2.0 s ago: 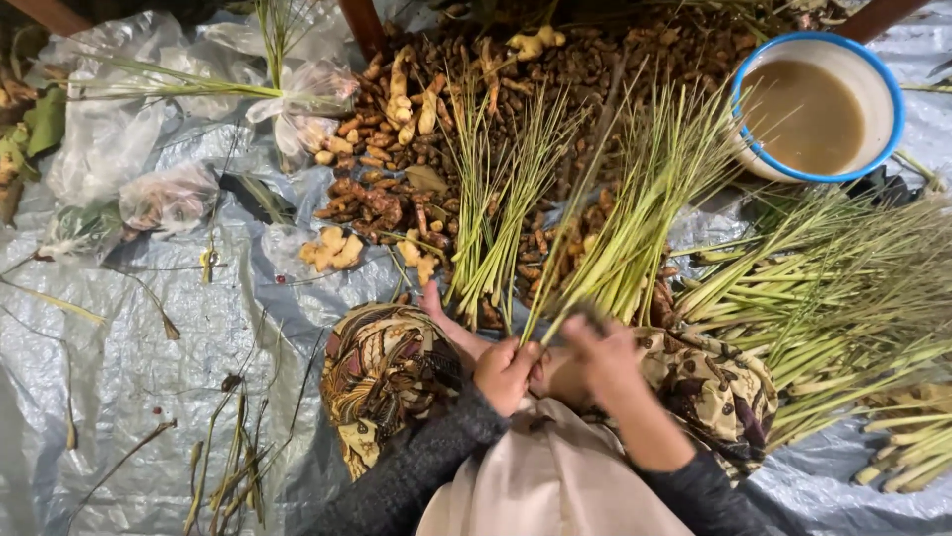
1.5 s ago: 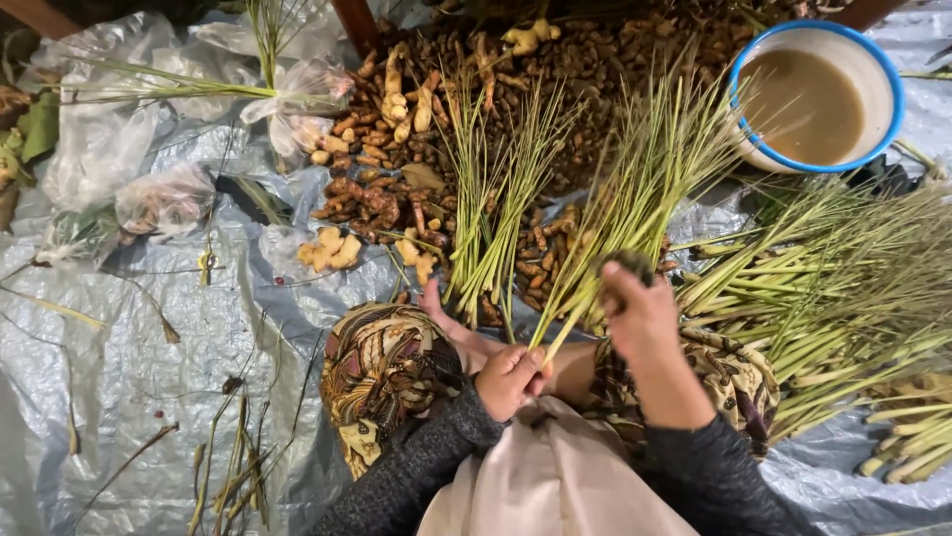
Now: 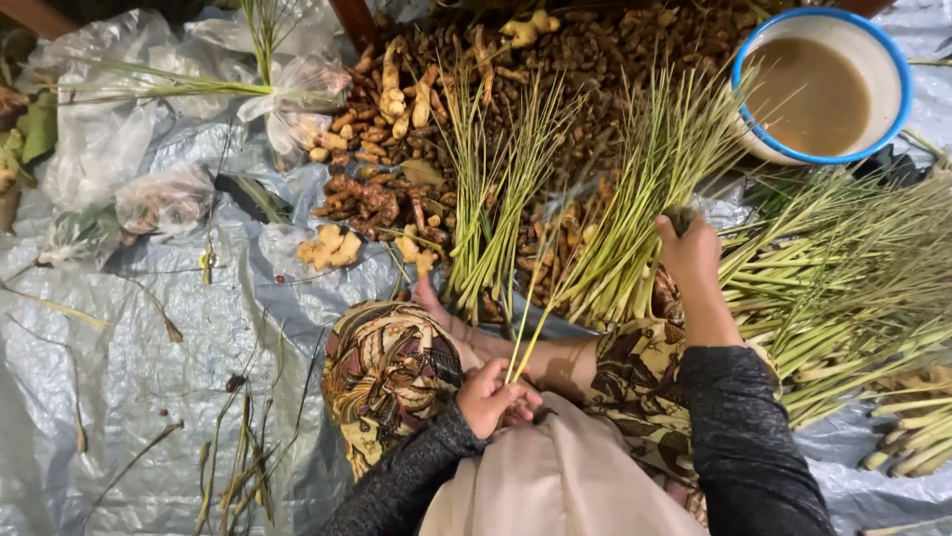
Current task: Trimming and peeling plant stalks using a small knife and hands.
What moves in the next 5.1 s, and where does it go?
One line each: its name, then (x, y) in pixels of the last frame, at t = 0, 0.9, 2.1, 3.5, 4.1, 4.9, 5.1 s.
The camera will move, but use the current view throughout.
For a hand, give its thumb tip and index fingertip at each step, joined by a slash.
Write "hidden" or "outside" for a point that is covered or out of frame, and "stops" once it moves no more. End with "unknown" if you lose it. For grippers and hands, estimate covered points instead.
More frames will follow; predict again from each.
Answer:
dark green scouring pad: (678, 220) (595, 299) (618, 277) (575, 315) (637, 268) (609, 293) (644, 264)
thin lemongrass stalks: (562, 261) (606, 254) (543, 228) (603, 252) (603, 260) (612, 257) (625, 267)
left hand: (523, 383)/(526, 377) (544, 333)/(530, 352) (541, 346)/(535, 335) (546, 311)/(552, 351) (549, 336)/(553, 360) (556, 342)/(560, 376) (555, 356)/(559, 389)
right hand: (658, 218)/(677, 217) (565, 301)/(572, 316) (629, 262)/(625, 266) (557, 311)/(566, 306) (626, 258)/(629, 263) (588, 293)/(597, 287) (627, 258)/(638, 259)

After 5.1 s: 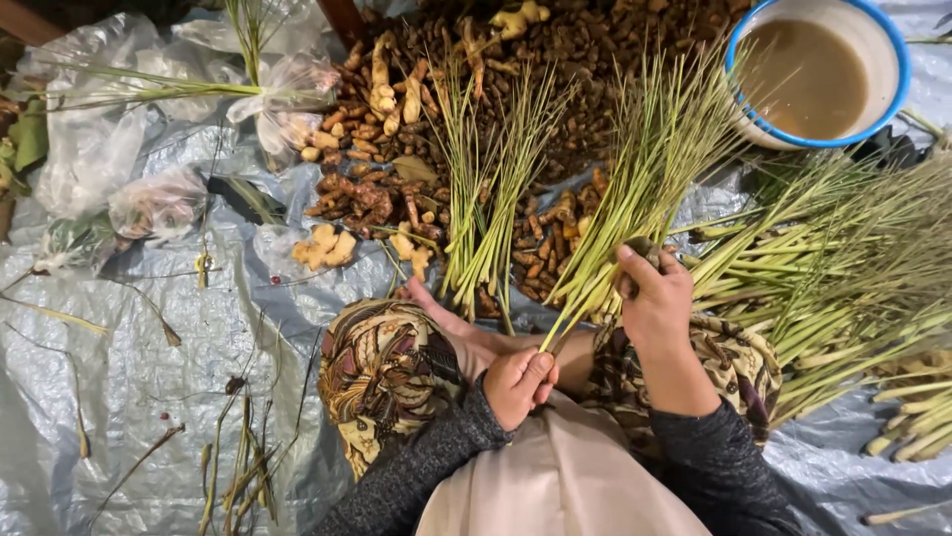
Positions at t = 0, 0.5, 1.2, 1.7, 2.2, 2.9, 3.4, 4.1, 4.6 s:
dark green scouring pad: (638, 256) (599, 286) (643, 240) (624, 277) (568, 312) (623, 299) (563, 334) (629, 293) (566, 327)
thin lemongrass stalks: (619, 259) (596, 243) (550, 175) (624, 246) (613, 263) (629, 286) (611, 262) (626, 279) (615, 267)
left hand: (550, 351)/(554, 384) (542, 336)/(550, 365) (528, 307)/(554, 321) (557, 342)/(552, 346) (542, 338)/(533, 352) (532, 371)/(519, 391) (542, 344)/(539, 382) (530, 340)/(546, 374) (553, 334)/(560, 335)
right hand: (621, 250)/(632, 251) (575, 288)/(581, 289) (630, 236)/(629, 243) (604, 268)/(605, 270) (546, 313)/(555, 316) (619, 298)/(617, 293) (533, 337)/(538, 342) (625, 279)/(620, 282) (543, 327)/(550, 326)

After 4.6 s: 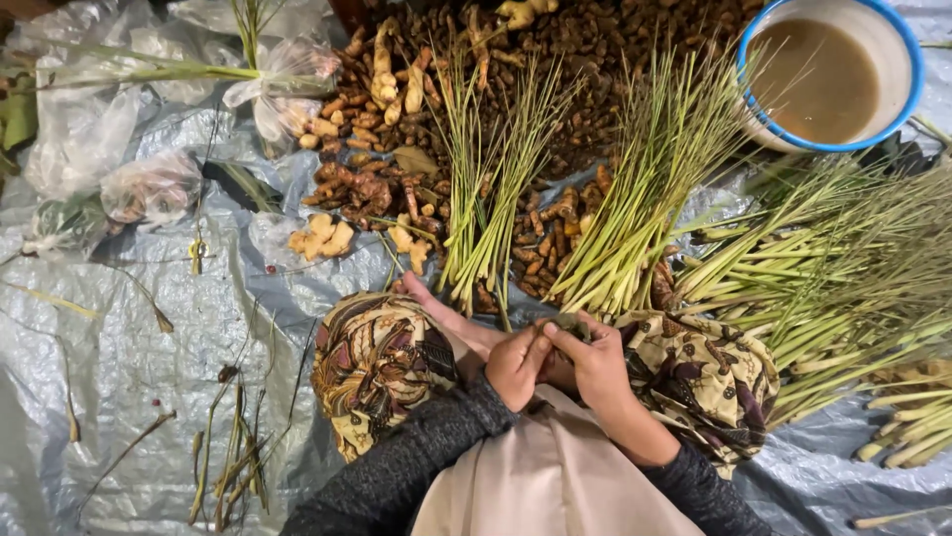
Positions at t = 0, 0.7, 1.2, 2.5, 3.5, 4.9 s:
dark green scouring pad: (565, 328) (653, 241) (685, 248) (581, 290) (622, 295) (552, 325)
thin lemongrass stalks: (617, 268) (653, 232) hidden hidden hidden hidden
lemongrass stalk: hidden hidden (466, 184) (619, 224) (623, 265) (608, 270)
left hand: (551, 333)/(559, 335) (550, 331)/(540, 337) (481, 253)/(475, 256) (553, 292)/(556, 322) (550, 353)/(544, 384) (537, 331)/(526, 349)
right hand: (542, 326)/(550, 326) (636, 241)/(639, 248) (663, 246)/(707, 219) (564, 280)/(558, 297) (613, 274)/(604, 282) (539, 328)/(543, 332)

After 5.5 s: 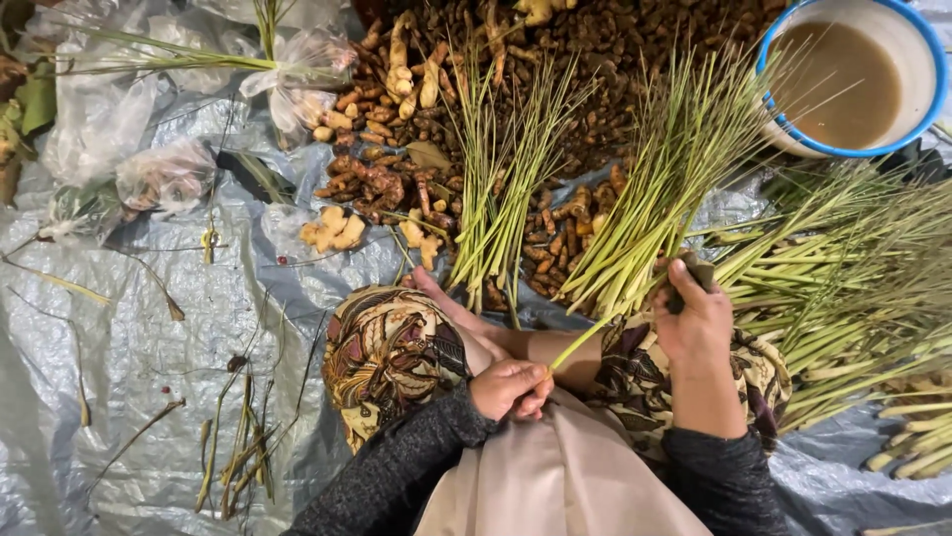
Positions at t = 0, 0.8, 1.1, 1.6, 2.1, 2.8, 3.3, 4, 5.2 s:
dark green scouring pad: (690, 280) (609, 322) (680, 277) (612, 328) (665, 256) (646, 253) (629, 283) (610, 306) (651, 301)
lemongrass stalk: (665, 280) (630, 262) (656, 282) (630, 267) (667, 238) hidden hidden hidden hidden
lemongrass stalk: hidden hidden hidden hidden hidden (476, 182) (561, 180) (622, 262) (648, 280)
left hand: (544, 365)/(542, 395) (573, 353)/(562, 395) (564, 378)/(546, 421) (568, 356)/(563, 393) (548, 346)/(528, 346) (474, 259)/(469, 261) (544, 273)/(542, 276) (552, 353)/(559, 383) (551, 373)/(543, 410)
right hand: (674, 266)/(682, 263) (583, 318)/(589, 318) (664, 259)/(671, 259) (585, 323)/(590, 319) (645, 254)/(666, 248) (630, 264)/(651, 232) (647, 267)/(623, 266) (606, 275)/(601, 286) (648, 276)/(648, 279)

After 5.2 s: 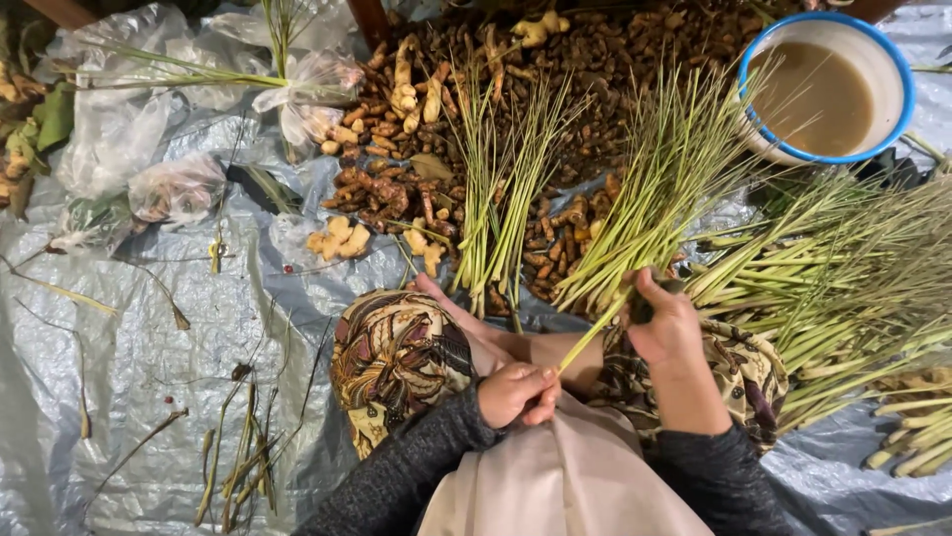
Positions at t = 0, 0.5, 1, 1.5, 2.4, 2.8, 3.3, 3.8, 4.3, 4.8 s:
dark green scouring pad: (649, 295) (602, 320) (590, 327) (653, 286) (579, 327) (641, 280) (571, 328) (644, 262) (670, 230) (671, 252)
lemongrass stalk: (646, 274) (620, 267) (632, 276) (650, 276) (630, 270) (638, 268) (619, 261) (637, 249) (667, 218) hidden
left hand: (556, 366)/(549, 402) (551, 334)/(555, 351) (556, 339)/(559, 364) (557, 355)/(557, 378) (553, 332)/(556, 372) (556, 364)/(552, 404) (547, 331)/(535, 350) (581, 337)/(577, 375) (501, 266)/(491, 278) (518, 257)/(507, 261)
right hand: (645, 271)/(645, 274) (564, 302)/(578, 309) (564, 323)/(563, 323) (639, 270)/(641, 274) (559, 318)/(563, 315) (636, 253)/(636, 260) (542, 318)/(542, 325) (625, 255)/(625, 266) (640, 236)/(681, 224) (688, 231)/(673, 233)

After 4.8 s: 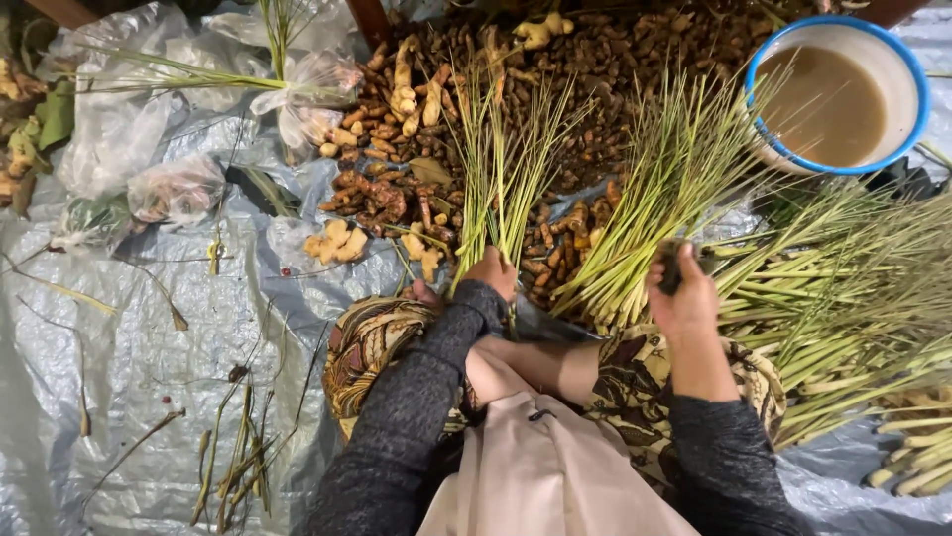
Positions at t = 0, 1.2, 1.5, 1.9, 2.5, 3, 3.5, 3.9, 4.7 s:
dark green scouring pad: (671, 265) (637, 302) (573, 342) (602, 325) (653, 305) (587, 343) (679, 320) (614, 345) (638, 316)
lemongrass stalk: (495, 179) (637, 288) (598, 207) (627, 271) (654, 299) (634, 288) (665, 317) (642, 289) (634, 294)
left hand: (516, 264)/(505, 268) (549, 362)/(547, 389) (544, 319)/(546, 356) (556, 345)/(558, 371) (552, 357)/(535, 369) (561, 345)/(552, 390) (555, 380)/(555, 410) (566, 353)/(569, 386) (554, 370)/(548, 408)
right hand: (689, 243)/(674, 245) (631, 279)/(615, 288) (566, 330)/(550, 345) (601, 305)/(599, 307) (657, 285)/(646, 287) (580, 323)/(572, 323) (677, 295)/(675, 302) (592, 331)/(577, 319) (620, 296)/(622, 306)

